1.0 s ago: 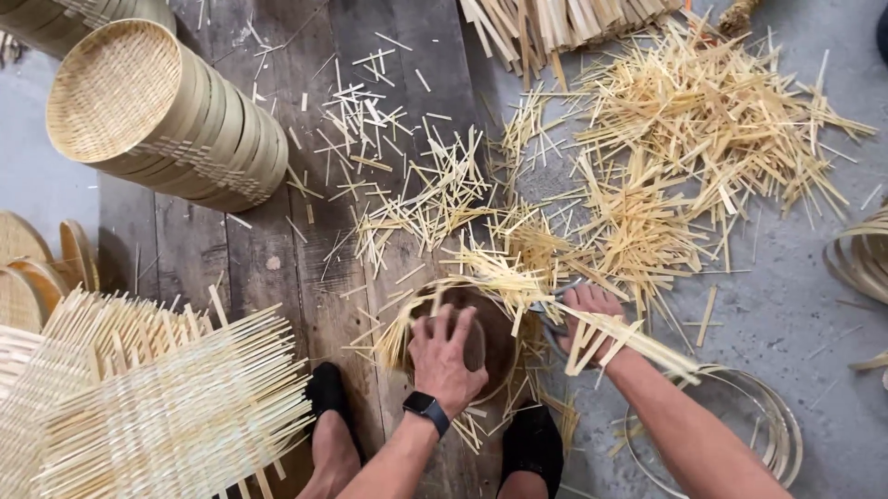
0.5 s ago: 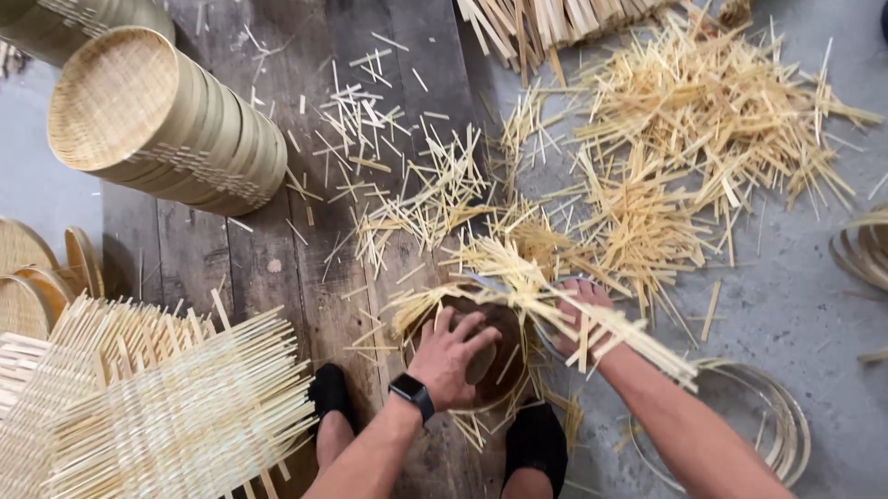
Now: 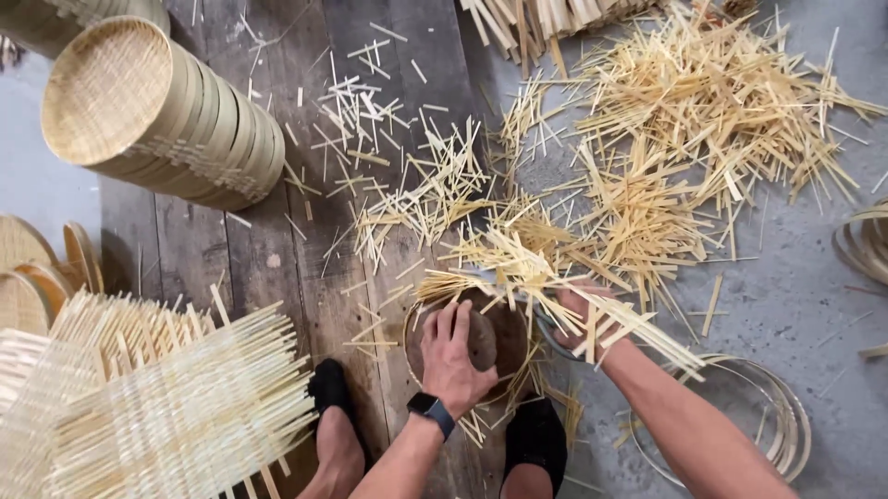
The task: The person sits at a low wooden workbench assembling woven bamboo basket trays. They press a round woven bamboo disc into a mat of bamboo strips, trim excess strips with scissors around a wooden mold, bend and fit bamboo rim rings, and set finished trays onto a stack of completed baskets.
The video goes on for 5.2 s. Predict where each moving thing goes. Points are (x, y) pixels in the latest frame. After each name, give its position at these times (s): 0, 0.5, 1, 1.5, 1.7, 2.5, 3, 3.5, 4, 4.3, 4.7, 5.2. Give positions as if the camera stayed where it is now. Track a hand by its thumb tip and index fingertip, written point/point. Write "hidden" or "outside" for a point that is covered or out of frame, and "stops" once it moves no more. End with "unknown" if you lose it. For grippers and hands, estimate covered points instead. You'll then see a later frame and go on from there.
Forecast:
metal scissors: (540, 313) (539, 308) (552, 313) (551, 309) (539, 319) (583, 339) (609, 291) (600, 301) stops
bunch of bamboo strip trimmings: (544, 284) (535, 283) (535, 276) (527, 270) (521, 268) (551, 252) hidden hidden hidden hidden hidden hidden
left hand: (492, 366)/(466, 300) (483, 370)/(475, 307) (473, 376)/(461, 303) (489, 367)/(461, 297) (481, 377)/(480, 314) (482, 377)/(484, 308) (436, 297)/(422, 275) (491, 293)/(482, 288) (435, 287)/(435, 283) (414, 329)/(407, 324) (404, 333)/(406, 334) (446, 388)/(453, 385)
right hand: (556, 321)/(559, 297) (569, 328)/(557, 289) (570, 313)/(571, 301) (580, 316)/(575, 302) (558, 325)/(566, 299) (601, 352)/(609, 343) (602, 320)/(633, 309) (524, 344)/(527, 348) (526, 346)/(532, 340) (524, 343)/(529, 343) (533, 352)/(529, 346) (523, 371)/(519, 380)

